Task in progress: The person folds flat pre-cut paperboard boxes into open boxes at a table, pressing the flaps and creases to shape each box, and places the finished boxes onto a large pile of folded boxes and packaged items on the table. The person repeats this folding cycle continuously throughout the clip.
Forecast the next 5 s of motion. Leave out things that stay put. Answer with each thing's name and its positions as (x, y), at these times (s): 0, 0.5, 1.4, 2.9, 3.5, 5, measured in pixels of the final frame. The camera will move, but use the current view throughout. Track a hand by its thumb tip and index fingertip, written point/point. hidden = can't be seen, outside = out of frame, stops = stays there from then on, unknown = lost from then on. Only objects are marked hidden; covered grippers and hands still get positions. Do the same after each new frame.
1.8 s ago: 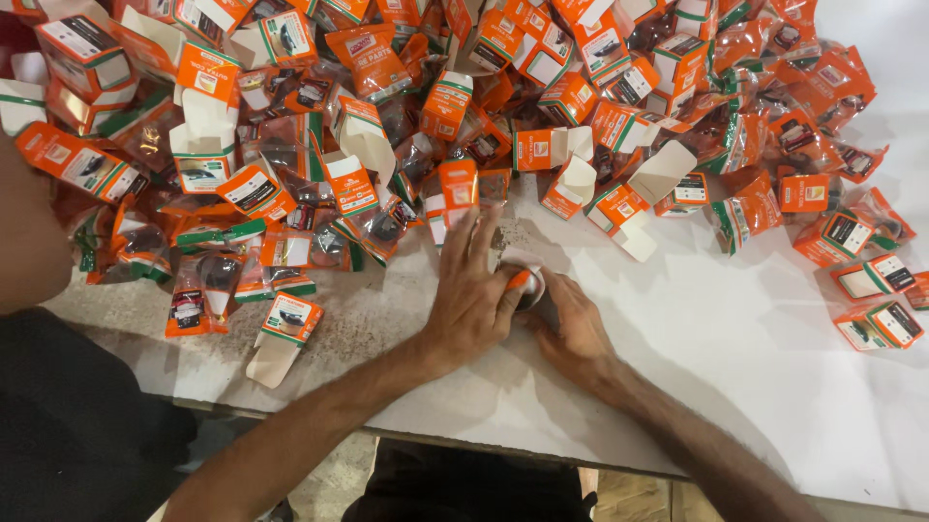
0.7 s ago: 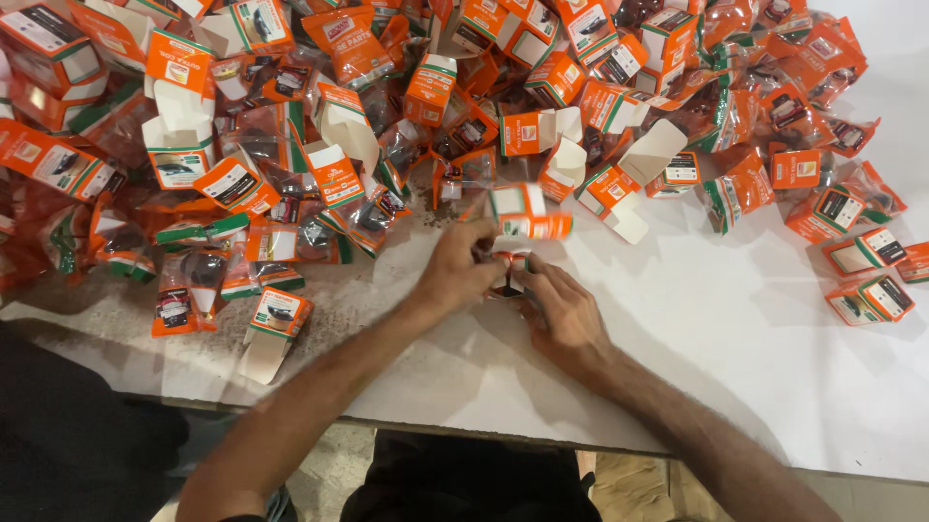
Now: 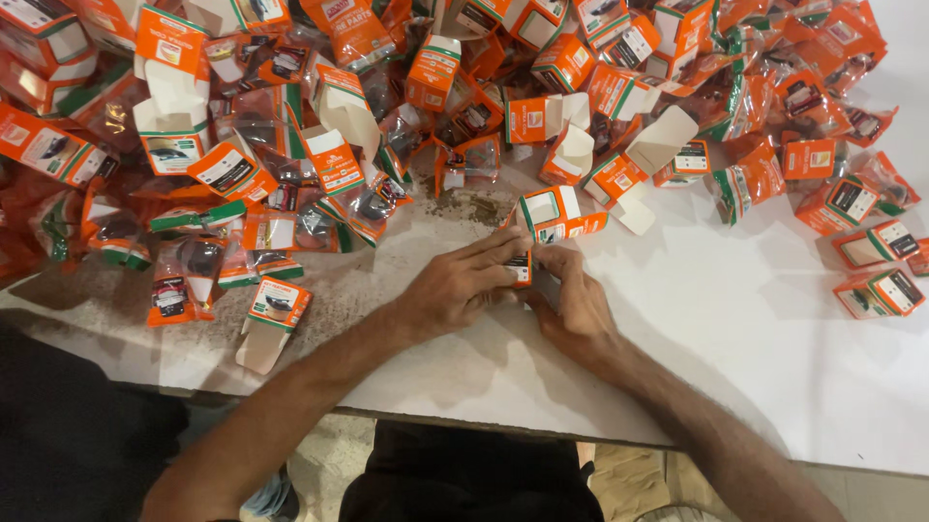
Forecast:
small orange paperboard box: (517, 268) (563, 291) (738, 153) stops
small orange paperboard box: (555, 215) (555, 215) (582, 261) (582, 268) (553, 272) (551, 261)
left hand: (508, 297)/(516, 279) (508, 277)/(508, 238) (558, 265)/(558, 228) (554, 274)/(562, 256) (531, 239)/(539, 227) (527, 101)/(539, 83)
right hand: (532, 294)/(545, 252) (567, 312)/(568, 265) (543, 274)/(577, 230) (534, 283)/(596, 204) (526, 312)/(574, 206) (526, 287)/(538, 236)

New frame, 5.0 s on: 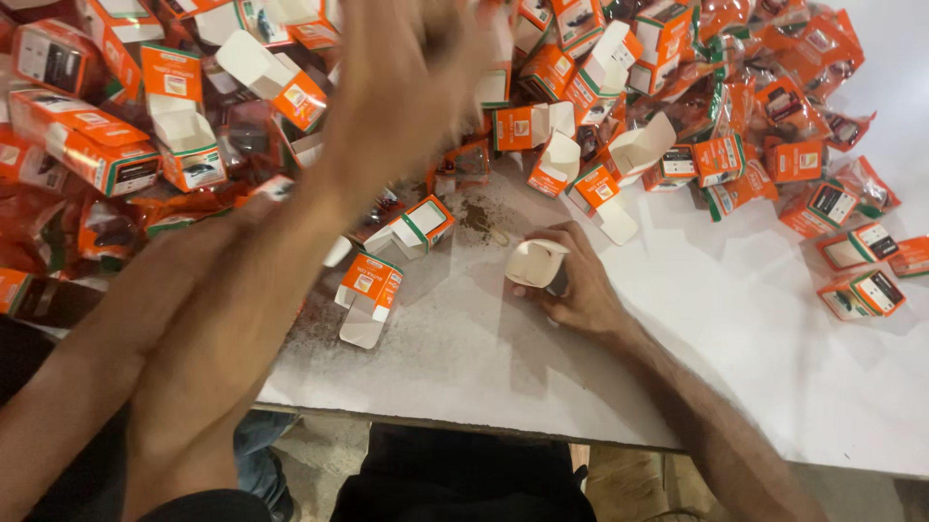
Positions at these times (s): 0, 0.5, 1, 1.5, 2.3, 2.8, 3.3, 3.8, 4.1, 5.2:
orange and clear plastic packet: (462, 164) (462, 164) (467, 170) (472, 174) (526, 267) (529, 272) (533, 262) (525, 258) stops
left hand: (509, 112)/(520, 95) (452, 242)/(440, 181) (458, 170)/(474, 123) (479, 203)/(469, 170) (511, 270)/(499, 270) (516, 286)/(530, 261) (537, 281)/(529, 250) (533, 249)/(518, 232) (535, 246)/(517, 236) (522, 247)/(513, 234)
right hand: (517, 291)/(528, 241) (521, 287)/(543, 233) (526, 287)/(544, 230) (522, 286)/(540, 232) (522, 294)/(548, 254) (521, 293)/(534, 246) (529, 294)/(548, 260) (513, 293)/(540, 250) (511, 292)/(541, 249) (523, 289)/(549, 239)

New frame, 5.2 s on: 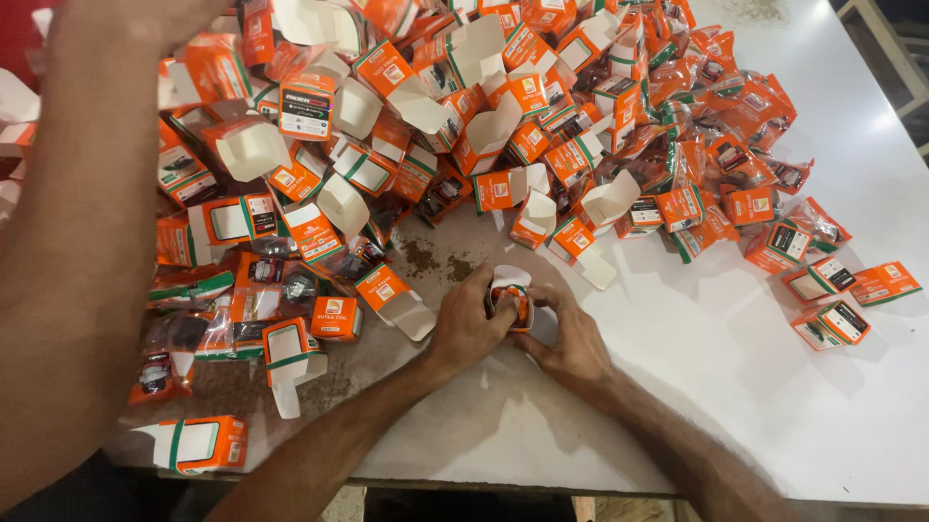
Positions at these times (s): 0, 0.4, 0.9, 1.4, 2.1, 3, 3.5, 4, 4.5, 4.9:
small orange paperboard box: (511, 303) (512, 301) (511, 308) (517, 311) (521, 310) (546, 293) stops
left hand: (510, 299)/(500, 287) (505, 305)/(505, 294) (513, 298)/(512, 285) (519, 330)/(523, 295) (495, 339)/(516, 323) (508, 338)/(511, 318) stops
right hand: (514, 340)/(534, 289) (515, 337)/(513, 289) (514, 340)/(519, 298) (518, 333)/(551, 291) (516, 336)/(533, 285) (536, 316)/(550, 267) stops

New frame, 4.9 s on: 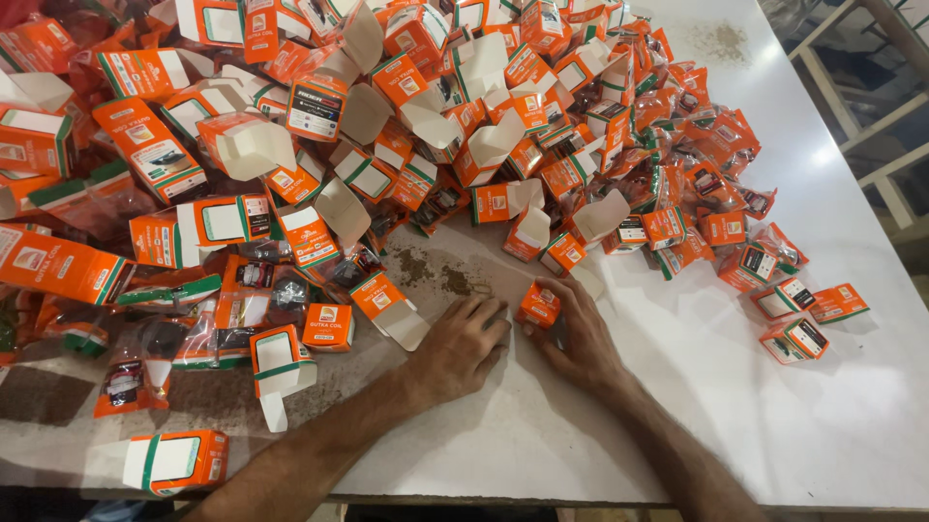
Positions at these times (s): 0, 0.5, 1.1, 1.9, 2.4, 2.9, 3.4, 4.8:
small orange paperboard box: (539, 304) (541, 307) (567, 333) (769, 284) stops
small orange paperboard box: hidden hidden (529, 229) (544, 261) (555, 286) (509, 323) (544, 266) (450, 210)
small closed orange box: (328, 326) (328, 326) (328, 326) (328, 326) (328, 326) (328, 326) (386, 324) hidden
left hand: (501, 352)/(502, 330) (496, 352)/(501, 330) (491, 351)/(499, 326) (553, 246)/(570, 211) (505, 298)/(518, 290) (388, 387)/(354, 340) (410, 345)/(348, 277) unknown
right hand: (528, 327)/(541, 280) (524, 329)/(540, 281) (550, 360)/(551, 307) (586, 236)/(623, 190) (566, 320)/(586, 234) (506, 356)/(510, 311) (524, 273)/(552, 247) (454, 202)/(437, 193)

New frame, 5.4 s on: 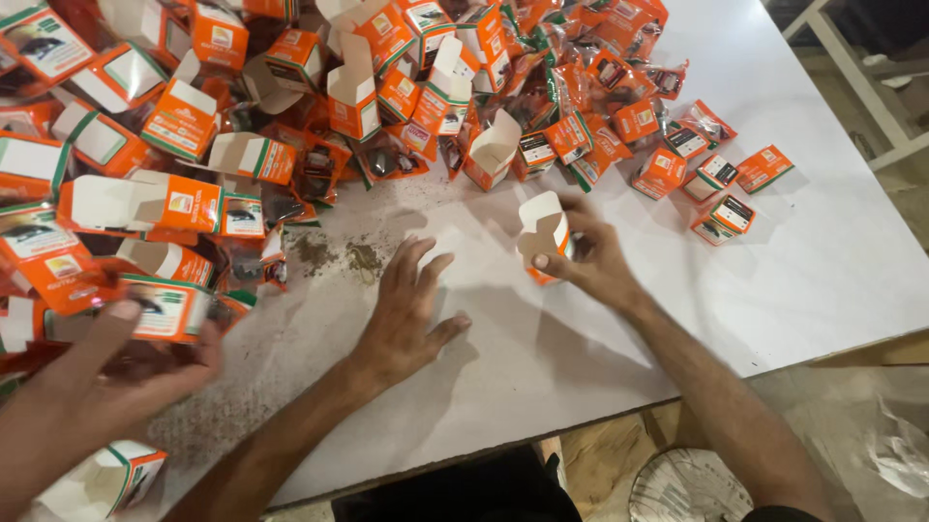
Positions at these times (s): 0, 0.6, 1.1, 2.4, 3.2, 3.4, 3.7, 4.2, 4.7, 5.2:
small orange paperboard box: (544, 241) (481, 275) (396, 427) (423, 291) (408, 290) (405, 290) (409, 292) (410, 293) (414, 294) (540, 191)
small closed orange box: hidden (272, 337) (411, 269) (690, 237) stops
left hand: (469, 324)/(448, 257) (376, 380)/(385, 356) (424, 292)/(392, 239) (423, 304)/(421, 274) (409, 284)/(408, 270) (390, 277)/(410, 268) (403, 272)/(405, 267) (417, 310)/(420, 283) (420, 320)/(417, 308) (385, 173)/(371, 137)
right hand: (548, 257)/(540, 233) (488, 301)/(491, 262) (432, 431)/(395, 376) (440, 308)/(427, 264) (436, 314)/(420, 275) (435, 315)/(422, 278) (428, 314)/(425, 278) (429, 311)/(447, 267) (428, 314)/(435, 264) (453, 274)/(470, 209)

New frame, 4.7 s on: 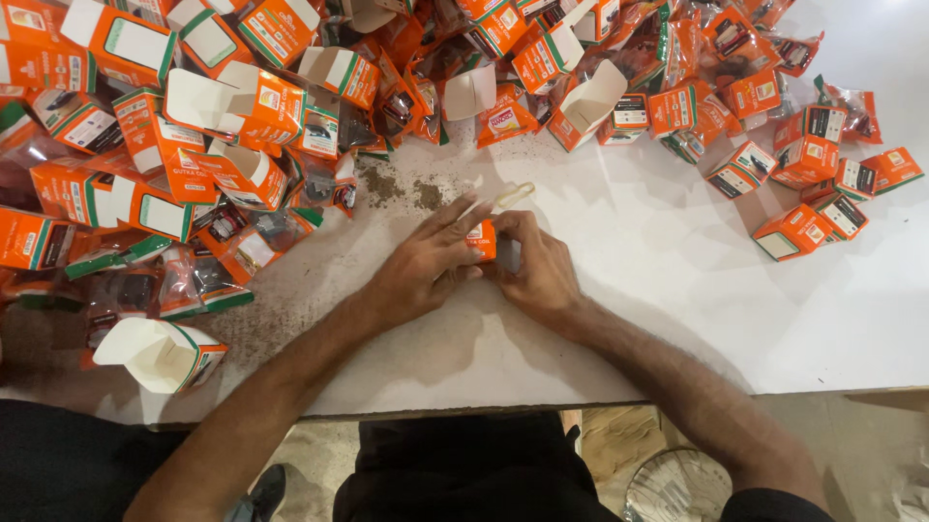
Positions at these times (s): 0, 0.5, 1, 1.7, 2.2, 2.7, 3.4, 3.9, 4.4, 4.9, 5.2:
small orange paperboard box: (480, 241) (648, 150) stops
small orange paperboard box: (470, 96) (480, 88) (534, 199) (515, 240) (491, 219) (487, 222) (490, 234) (488, 234) (612, 158) (607, 170) (607, 170)
orange and clear plastic packet: (507, 119) (507, 119) (509, 115) (498, 247) (492, 226) hidden hidden hidden hidden hidden hidden
small orange paperboard box: hidden hidden hidden (499, 102) (499, 102) (499, 102) (499, 102) (499, 102) (499, 98) (514, 187) (511, 194)
left hand: (475, 271)/(474, 259) (465, 114)/(459, 71) (514, 143)/(520, 115) (479, 241)/(477, 223) (490, 225)/(487, 207) (482, 210)/(477, 203) (482, 236)/(491, 208) (483, 260)/(483, 242) (489, 168)/(497, 126) (437, 146)/(427, 112) (422, 145)/(429, 83)
right hand: (481, 268)/(498, 218) (515, 231)/(551, 163) (515, 223)/(545, 173) (501, 258)/(500, 211) (493, 258)/(500, 203) (487, 259)/(496, 204) (490, 255)/(510, 217) (490, 258)/(509, 224) (549, 215)/(581, 166) (522, 225)/(544, 169) (522, 228)/(535, 173)

